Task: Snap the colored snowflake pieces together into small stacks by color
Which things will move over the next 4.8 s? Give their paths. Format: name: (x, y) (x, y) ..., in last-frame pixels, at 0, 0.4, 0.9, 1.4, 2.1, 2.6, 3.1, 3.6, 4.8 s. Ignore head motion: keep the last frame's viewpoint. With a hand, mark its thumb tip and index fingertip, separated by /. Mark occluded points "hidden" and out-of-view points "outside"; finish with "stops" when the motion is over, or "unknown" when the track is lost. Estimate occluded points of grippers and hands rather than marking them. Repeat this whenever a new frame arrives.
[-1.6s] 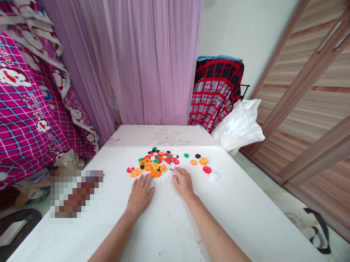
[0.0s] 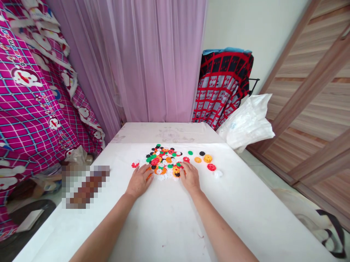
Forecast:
orange snowflake piece: hidden hidden (177, 178) (172, 181) (170, 181) (171, 181) (171, 180) (171, 181) (194, 175)
left hand: (152, 175)/(154, 173) (162, 184)/(161, 171) (149, 177)/(153, 173) stops
right hand: (182, 169)/(179, 165) (179, 180)/(174, 176) (186, 180)/(181, 177) (173, 186)/(172, 178) (171, 185)/(169, 173) (171, 184)/(173, 172) (171, 184)/(172, 176) (175, 181)/(172, 179) (194, 177)/(197, 176)

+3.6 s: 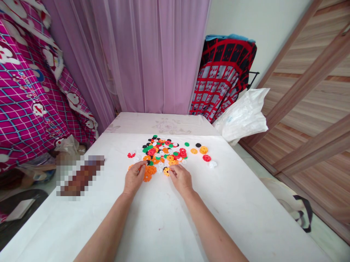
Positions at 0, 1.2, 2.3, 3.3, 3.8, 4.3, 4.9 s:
orange snowflake piece: (167, 171) (189, 165) (189, 168) (192, 150) stops
right hand: (171, 171)/(168, 169) (189, 167)/(193, 166) (192, 169)/(193, 170) (192, 152)/(192, 152) unknown

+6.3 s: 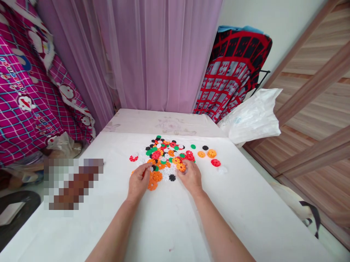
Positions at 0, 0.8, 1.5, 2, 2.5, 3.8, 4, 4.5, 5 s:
orange snowflake piece: (181, 167) (202, 153) (202, 154) (202, 154) (202, 154) (202, 154) (202, 154) (202, 154) hidden
orange snowflake piece: hidden hidden hidden hidden hidden hidden (173, 171) (171, 172) (200, 156)
left hand: (148, 169)/(152, 165) (150, 169)/(153, 166) (150, 169)/(153, 166) (150, 169)/(153, 166) (154, 180)/(148, 165) (154, 167)/(153, 158) (132, 161)/(137, 155) (124, 160)/(132, 156) (125, 160)/(133, 156)
right hand: (180, 170)/(182, 162) (200, 154)/(206, 150) (201, 156)/(203, 152) (195, 167)/(193, 166) (189, 169)/(187, 169) (178, 172)/(175, 174) (176, 175)/(176, 174) (169, 175)/(172, 169) (198, 160)/(202, 156)

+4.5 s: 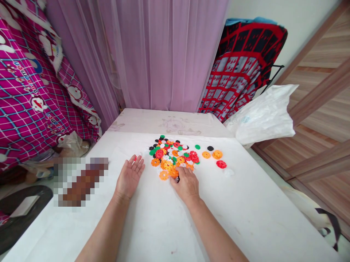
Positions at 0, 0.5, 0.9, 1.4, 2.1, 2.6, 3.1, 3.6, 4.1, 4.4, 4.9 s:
orange snowflake piece: (174, 172) (205, 157) (202, 154) (201, 153) (200, 154) (199, 152) (208, 149) (207, 152) stops
right hand: (173, 176)/(175, 170) (202, 161)/(207, 157) (206, 159)/(205, 156) (202, 158)/(198, 150) (199, 158)/(195, 152) (199, 158)/(195, 152) (208, 155)/(205, 149) (207, 157)/(204, 151) (203, 154)/(200, 154) (184, 164)/(180, 162) (184, 179)/(178, 178)

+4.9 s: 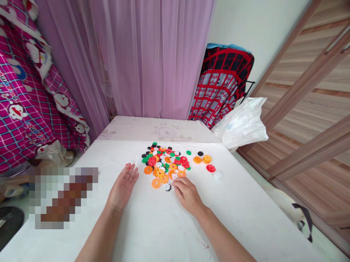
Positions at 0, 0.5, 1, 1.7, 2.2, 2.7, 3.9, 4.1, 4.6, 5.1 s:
orange snowflake piece: (182, 174) (181, 173) (190, 168) (197, 158) (197, 159) (197, 159) (197, 159) (197, 159) hidden hidden
orange snowflake piece: hidden hidden hidden hidden hidden (172, 166) (175, 174) (177, 172) (198, 157) (198, 158)
right hand: (177, 185)/(171, 185) (181, 177)/(182, 172) (191, 170)/(191, 163) (199, 161)/(198, 155) (192, 167)/(189, 166) (171, 178)/(172, 175) (175, 177)/(176, 174) (178, 175)/(177, 168) (200, 161)/(197, 151) (200, 161)/(196, 153)

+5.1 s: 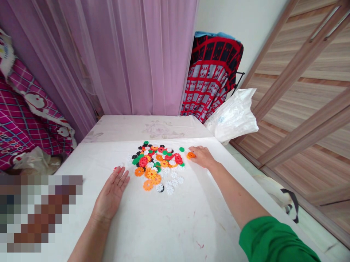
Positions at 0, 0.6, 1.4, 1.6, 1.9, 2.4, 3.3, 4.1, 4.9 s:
orange snowflake piece: hidden hidden hidden (176, 176) (175, 176) (194, 153) hidden hidden hidden
orange snowflake piece: hidden hidden (171, 166) (171, 166) (171, 166) (171, 166) (171, 166) (181, 164) (192, 154)
right hand: (193, 158)/(189, 150) (173, 168)/(169, 163) (178, 174)/(172, 175) (179, 179)/(171, 176) (177, 180)/(171, 175) (195, 156)/(192, 145) (184, 161)/(180, 161) (182, 168)/(180, 156) (193, 157)/(191, 147)

